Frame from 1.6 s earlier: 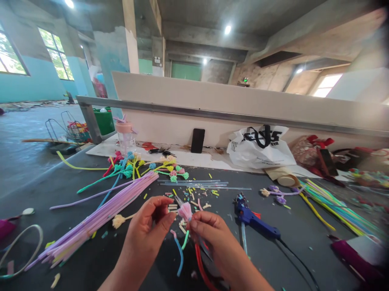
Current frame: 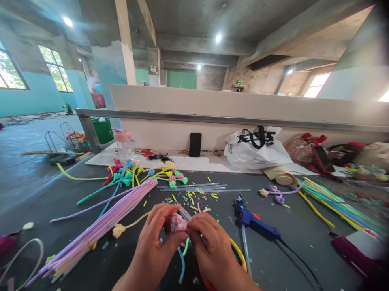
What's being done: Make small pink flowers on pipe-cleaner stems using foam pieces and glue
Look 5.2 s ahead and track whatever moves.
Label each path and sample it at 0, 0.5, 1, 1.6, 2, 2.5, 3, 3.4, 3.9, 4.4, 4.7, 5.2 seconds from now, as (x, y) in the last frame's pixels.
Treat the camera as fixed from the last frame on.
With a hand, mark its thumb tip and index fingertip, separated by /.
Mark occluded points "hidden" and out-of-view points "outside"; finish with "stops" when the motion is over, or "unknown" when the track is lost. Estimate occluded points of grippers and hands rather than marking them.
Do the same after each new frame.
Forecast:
pink foam flower on a light blue pipe-cleaner stem: (177, 223) (181, 220) (180, 224) (183, 224) (183, 226) (183, 225) (195, 222) (186, 228) (184, 225) (184, 224) (187, 218) (183, 223)
left hand: (182, 231)/(178, 209) (178, 229)/(180, 210) (177, 228)/(183, 221) (178, 232)/(183, 217) (178, 230)/(184, 225) (178, 235)/(181, 216) (180, 233)/(183, 217) (181, 236)/(186, 220) (178, 228)/(183, 220) (180, 228)/(184, 221) (176, 224)/(179, 212) (179, 226)/(183, 219)
right hand: (191, 227)/(187, 233) (192, 225)/(189, 233) (187, 229)/(187, 214) (187, 228)/(186, 224) (184, 229)/(183, 229) (189, 231)/(192, 232) (204, 226)/(202, 225) (194, 230)/(195, 232) (190, 225)/(187, 223) (184, 233)/(184, 233) (190, 224)/(193, 226) (187, 231)/(187, 231)

